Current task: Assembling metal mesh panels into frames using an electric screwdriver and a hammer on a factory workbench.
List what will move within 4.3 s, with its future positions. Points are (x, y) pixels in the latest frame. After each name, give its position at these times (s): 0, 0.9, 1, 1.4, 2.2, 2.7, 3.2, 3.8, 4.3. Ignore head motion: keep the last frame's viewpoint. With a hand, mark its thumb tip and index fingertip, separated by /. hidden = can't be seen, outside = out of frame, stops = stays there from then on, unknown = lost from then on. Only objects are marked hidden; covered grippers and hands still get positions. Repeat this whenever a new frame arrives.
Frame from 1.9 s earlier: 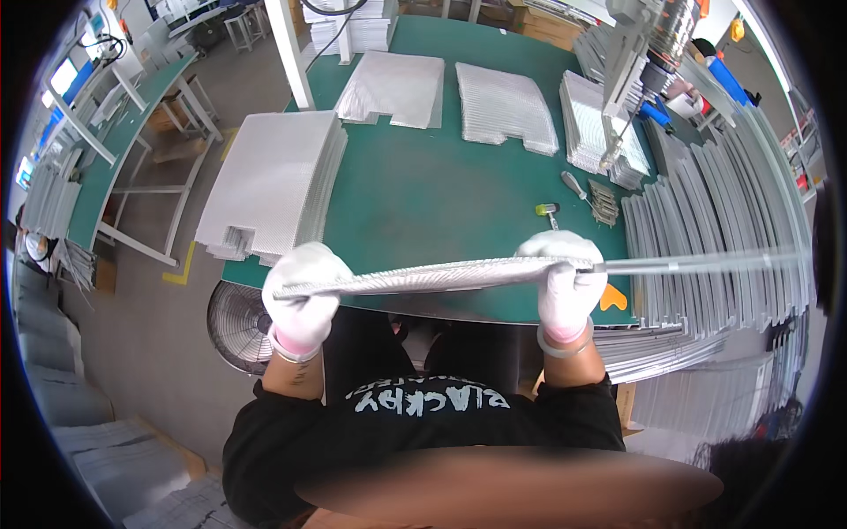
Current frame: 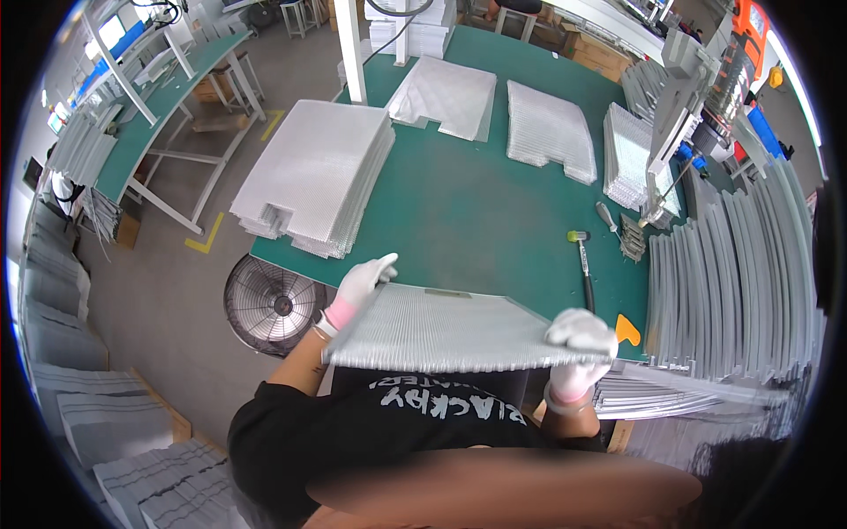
metal mesh panel with aluminium frame: (443, 331) (464, 252) (465, 250) (468, 254) (447, 265) (446, 252) stops
left hand: (386, 283)/(393, 259) (381, 223)/(388, 217) (380, 214)/(385, 210) (384, 208)/(386, 204) (397, 215)/(330, 149) (398, 188)/(362, 163) (374, 189)/(358, 158) (367, 198)/(355, 177) (355, 193)/(359, 171)
right hand: (574, 362)/(568, 346) (569, 238)/(647, 211) (569, 241)/(621, 198) (593, 251)/(581, 207) (512, 239)/(480, 219) (501, 218)/(454, 188) (502, 227)/(455, 196) (501, 230)/(453, 202) (498, 226)/(453, 203)

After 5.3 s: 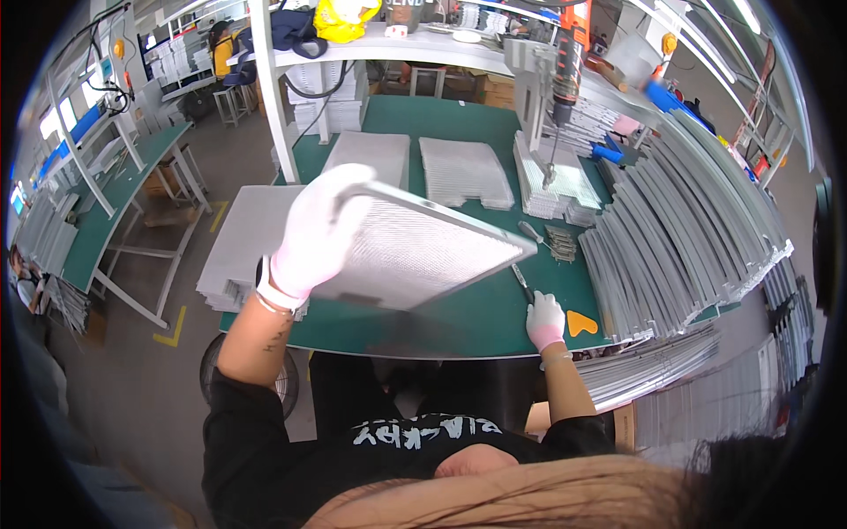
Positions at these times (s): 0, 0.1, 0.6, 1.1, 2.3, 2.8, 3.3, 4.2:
metal mesh panel with aluminium frame: (410, 251) (448, 266) (393, 258) (390, 257) (391, 263) (390, 257) (394, 253) (390, 249)
small hammer with green tip: (525, 287) (529, 281) (575, 329) (569, 297) (539, 307) (528, 293) stops
orange electric screwdriver with grey screw feeder: (568, 69) (568, 69) (568, 69) (568, 69) (568, 69) (568, 69) (627, 105) (562, 124)
left hand: (365, 209)/(372, 180) (457, 238)/(481, 222) (481, 263)/(474, 259) (493, 277)/(478, 262) (496, 280)/(476, 261) (500, 264)/(477, 269) (503, 255)/(486, 261) (502, 255)/(502, 246)
right hand: (531, 304)/(540, 291) (535, 304)/(542, 293) (552, 338)/(543, 330) (552, 323)/(553, 302) (552, 336)/(549, 305) (559, 63)/(593, 22) (648, 70)/(629, 38) (584, 90)/(552, 101)

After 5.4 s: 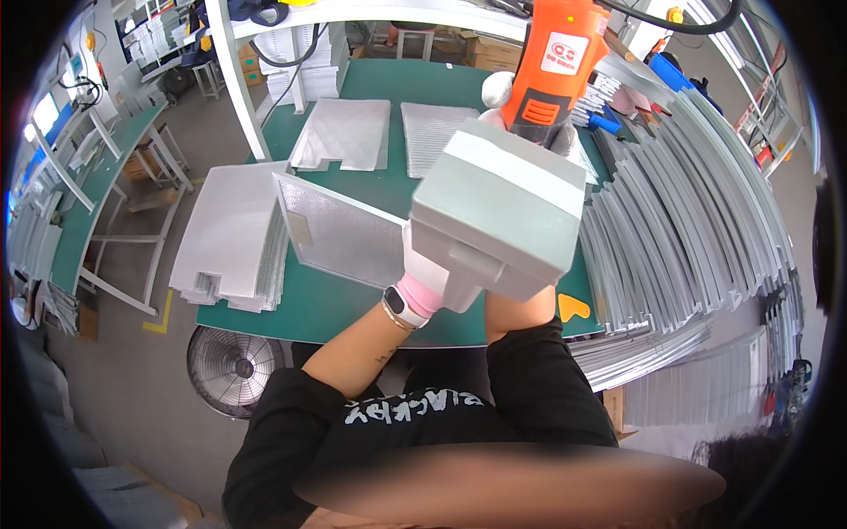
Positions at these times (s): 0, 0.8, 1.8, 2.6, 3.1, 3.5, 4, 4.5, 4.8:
metal mesh panel with aluminium frame: (357, 235) (360, 326) (414, 360) (405, 360) stops
orange electric screwdriver with grey screw feeder: (540, 112) (551, 128) (520, 170) (544, 214) (542, 215) (561, 187) (564, 185) (555, 190) (580, 166)
left hand: (487, 253)/(479, 214) (340, 417)/(340, 416) (426, 318)/(419, 298) (406, 298)/(424, 270) (399, 294)/(417, 265) (407, 312)/(432, 291) (402, 295)/(433, 279) (412, 292)/(445, 278) (415, 299)/(447, 285)
right hand: (569, 122)/(474, 81) (604, 77)/(537, 33) (530, 136)/(518, 111) (575, 200)/(549, 151) (577, 203)/(540, 156) (601, 165)/(555, 161) (601, 162)/(556, 133) (600, 177)/(558, 139) (627, 144)/(582, 105)

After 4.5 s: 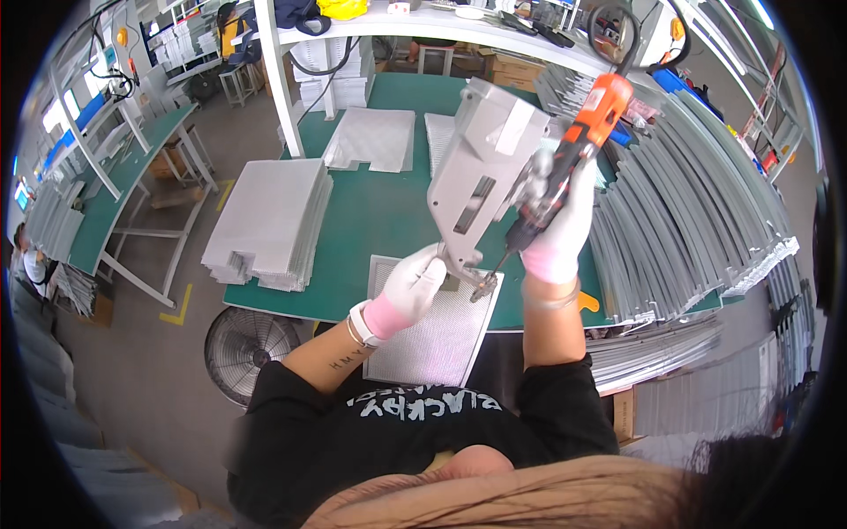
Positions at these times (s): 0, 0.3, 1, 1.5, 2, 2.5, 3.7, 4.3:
orange electric screwdriver with grey screw feeder: (561, 172) (580, 151) (549, 166) (543, 200) (580, 178) (564, 185) (566, 194) (571, 196)
left hand: (441, 261)/(469, 252) (443, 268)/(471, 259) (419, 216)/(429, 174) (483, 211)/(458, 108) (511, 199)/(492, 113) (499, 194)/(471, 110) (492, 231)/(460, 144) (491, 220)/(462, 141)
right hand: (596, 158)/(563, 131) (615, 129)/(580, 103) (578, 154)/(545, 146) (571, 198)/(548, 158) (600, 170)/(567, 149) (592, 181)/(558, 164) (593, 199)/(557, 183) (595, 192)/(560, 179)

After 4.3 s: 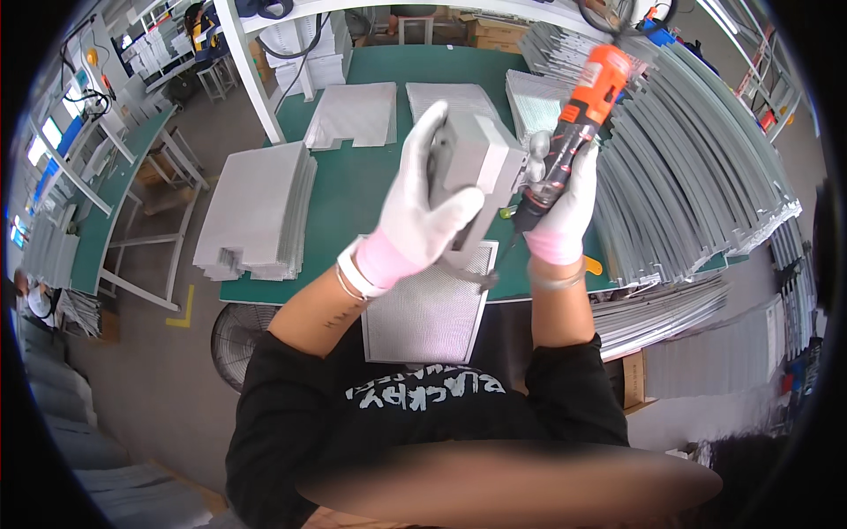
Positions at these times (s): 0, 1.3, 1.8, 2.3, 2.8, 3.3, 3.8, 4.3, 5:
orange electric screwdriver with grey screw feeder: (562, 156) (542, 157) (560, 162) (547, 207) (549, 209) (539, 198) (538, 142) (531, 196) (525, 212)
left hand: (476, 188)/(437, 105) (462, 181)/(416, 95) (466, 246)/(433, 145) (521, 300)/(532, 271) (521, 302)/(536, 291) (524, 281)/(545, 273) (594, 240)/(604, 227) (518, 316)/(561, 251) (505, 293)/(529, 272)
right hand: (589, 150)/(549, 139) (573, 155)/(537, 138) (593, 160)/(544, 117) (575, 190)/(535, 192) (564, 197)/(528, 177) (531, 212)/(489, 194) (541, 176)/(492, 159) (540, 192)/(495, 178) (549, 214)/(495, 192)

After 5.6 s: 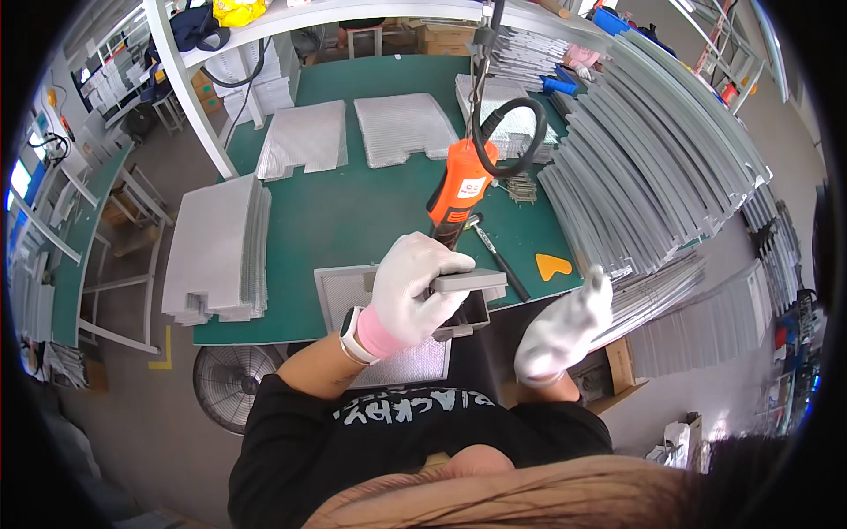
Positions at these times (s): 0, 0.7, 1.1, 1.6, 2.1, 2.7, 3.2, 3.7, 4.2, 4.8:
orange electric screwdriver with grey screw feeder: (453, 214) (459, 214) (460, 215) (459, 213) (470, 216) (458, 227) (448, 212) (443, 204) (445, 200) (442, 195)
left hand: (464, 288)/(469, 269) (464, 281)/(473, 259) (470, 280)/(478, 260) (469, 278)/(476, 259) (487, 286)/(493, 265) (478, 290)/(491, 257) (467, 288)/(459, 241) (457, 282)/(462, 231) (454, 276)/(463, 229) (452, 271)/(464, 227)
right hand: (531, 332)/(532, 305) (449, 331)/(474, 304) (456, 328)/(483, 295) (481, 329)/(515, 305) (503, 305)/(481, 323) (472, 312)/(466, 310) (460, 288)/(454, 275) (452, 278)/(446, 269) (451, 283)/(447, 272) (446, 272)/(439, 265)

